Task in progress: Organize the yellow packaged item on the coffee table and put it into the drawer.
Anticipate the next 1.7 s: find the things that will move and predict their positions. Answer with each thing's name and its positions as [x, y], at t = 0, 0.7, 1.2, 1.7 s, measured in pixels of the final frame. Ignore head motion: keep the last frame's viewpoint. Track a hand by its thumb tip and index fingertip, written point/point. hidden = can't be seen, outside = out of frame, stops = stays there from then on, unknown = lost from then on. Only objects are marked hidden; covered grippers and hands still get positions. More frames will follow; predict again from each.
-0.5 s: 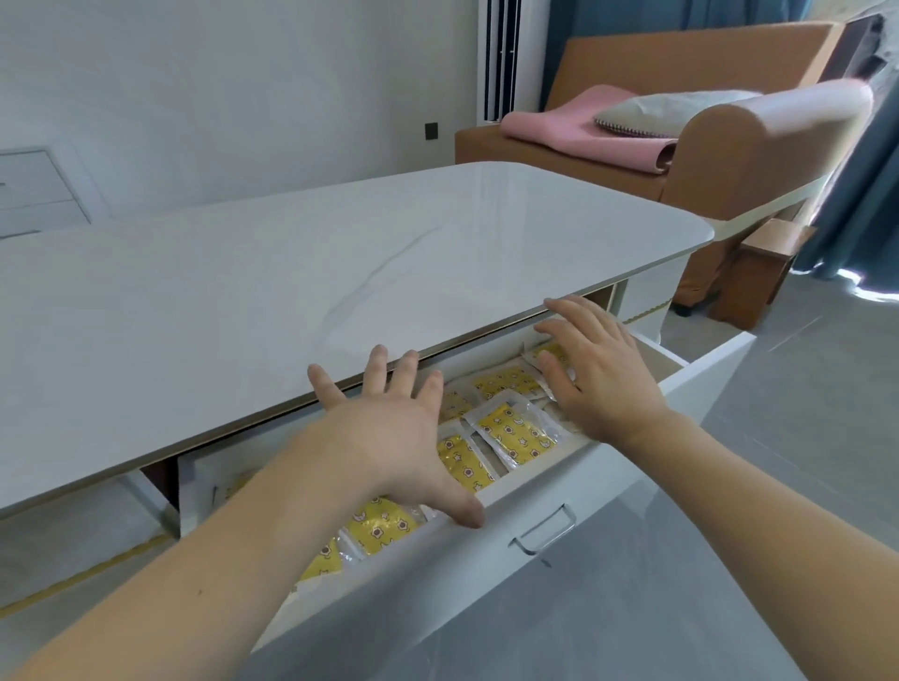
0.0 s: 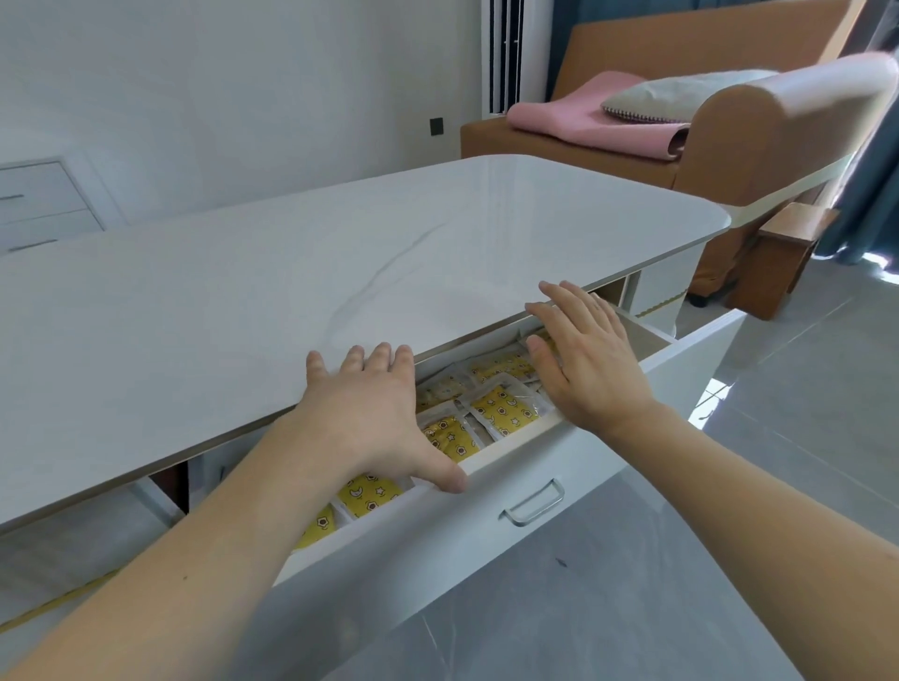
white drawer with metal handle: [513, 498] [481, 461] [445, 423] [435, 410]
left hand: [469, 479]/[411, 340] [435, 420]/[402, 343] [381, 407]/[381, 373] [364, 385]/[372, 360]
right hand: [535, 335]/[530, 308] [513, 335]/[504, 300] [484, 352]/[486, 311] [468, 354]/[491, 325]

